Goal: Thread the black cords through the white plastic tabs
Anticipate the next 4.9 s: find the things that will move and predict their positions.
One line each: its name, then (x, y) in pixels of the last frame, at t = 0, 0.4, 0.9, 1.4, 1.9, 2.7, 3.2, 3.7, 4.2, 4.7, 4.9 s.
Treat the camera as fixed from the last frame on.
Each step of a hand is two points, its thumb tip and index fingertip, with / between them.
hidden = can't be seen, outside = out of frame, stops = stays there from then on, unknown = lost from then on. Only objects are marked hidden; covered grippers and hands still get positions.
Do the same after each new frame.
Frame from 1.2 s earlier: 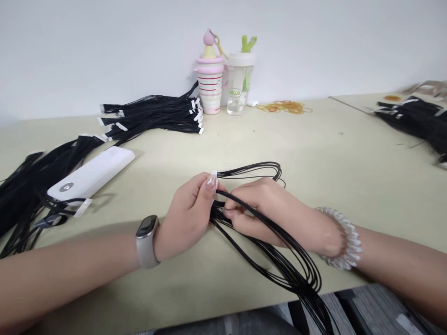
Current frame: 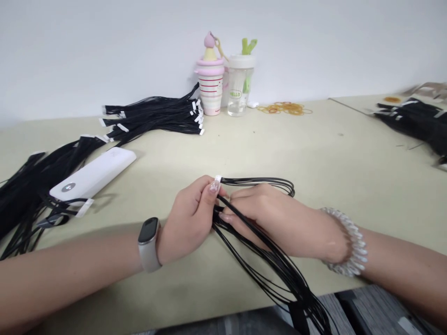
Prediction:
looped black cord bundle with white tabs: (255, 239) (251, 248) (258, 233) (259, 232) (258, 235) (261, 240) (257, 234) (257, 237) (257, 240) (257, 232) (258, 233)
left hand: (216, 185)/(223, 199) (216, 184)/(223, 198) (217, 178)/(221, 193) (218, 176)/(220, 194) (218, 181)/(221, 201) (224, 184)/(228, 205) (218, 173)/(218, 195) stops
right hand: (234, 220)/(238, 229) (229, 218)/(225, 219) (269, 205)/(289, 218) (402, 63)/(412, 7) (242, 188)/(243, 196) (235, 190)/(242, 196) (270, 228)/(299, 230) (230, 214)/(249, 225) (241, 216)/(255, 227) (380, 83)/(357, 66) (282, 150)/(278, 146)

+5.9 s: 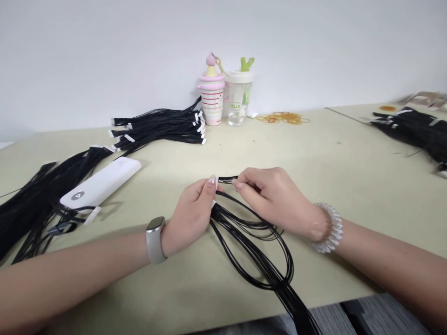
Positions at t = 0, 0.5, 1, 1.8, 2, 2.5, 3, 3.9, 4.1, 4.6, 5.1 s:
right hand: (240, 184)/(244, 195) (239, 182)/(243, 195) (239, 186)/(243, 197) (233, 192)/(240, 183) (253, 217)/(276, 212) (228, 210)/(248, 224) (271, 180)/(273, 189) (240, 188)/(242, 195) (238, 188)/(240, 194) (241, 186)/(241, 191) (241, 190)/(247, 195)

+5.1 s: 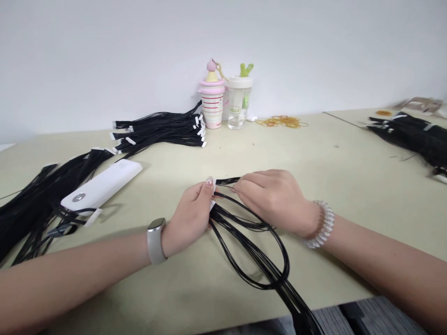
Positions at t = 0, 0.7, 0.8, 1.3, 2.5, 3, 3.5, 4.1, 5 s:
right hand: (241, 192)/(247, 197) (236, 193)/(241, 198) (234, 196)/(240, 199) (249, 223)/(270, 231) (288, 142)/(283, 140) (255, 167)/(255, 171) (237, 188)/(240, 197) (237, 187)/(239, 198) (249, 222)/(278, 230)

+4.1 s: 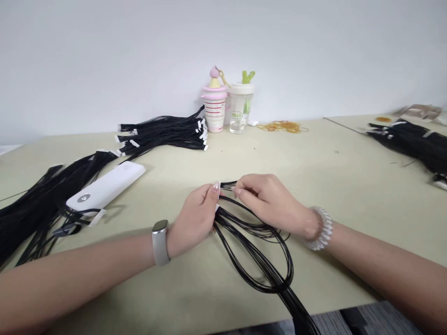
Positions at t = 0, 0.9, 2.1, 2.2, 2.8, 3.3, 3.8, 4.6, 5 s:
right hand: (239, 191)/(241, 201) (251, 225)/(279, 233) (304, 133)/(297, 130) (313, 123)/(304, 118) (248, 193)/(250, 199) (247, 192)/(245, 197) (244, 193)/(244, 197) (243, 216)/(267, 216) (230, 218)/(238, 225)

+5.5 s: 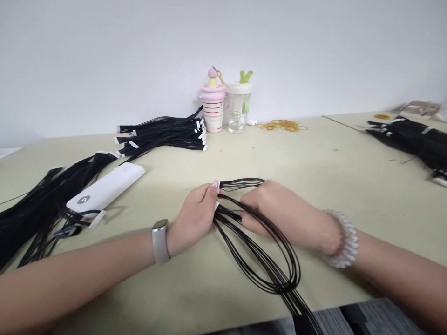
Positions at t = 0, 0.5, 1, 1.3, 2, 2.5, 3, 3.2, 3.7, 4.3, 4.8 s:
right hand: (250, 211)/(260, 220) (316, 121)/(312, 103) (243, 192)/(248, 202) (242, 192)/(245, 202) (235, 194)/(236, 202) (247, 214)/(273, 214) (232, 215)/(248, 229) (231, 215)/(250, 228) (230, 216)/(248, 230) (258, 219)/(269, 228) (315, 122)/(308, 109)

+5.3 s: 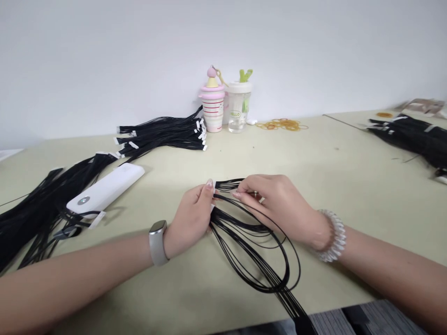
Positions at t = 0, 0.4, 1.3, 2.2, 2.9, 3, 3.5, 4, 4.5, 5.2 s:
right hand: (240, 194)/(242, 200) (240, 193)/(241, 199) (234, 197)/(239, 201) (228, 220)/(245, 231) (253, 197)/(261, 206) (269, 160)/(262, 161) (262, 160)/(259, 158) (236, 192)/(239, 204) (233, 196)/(233, 203) (240, 224)/(261, 239)

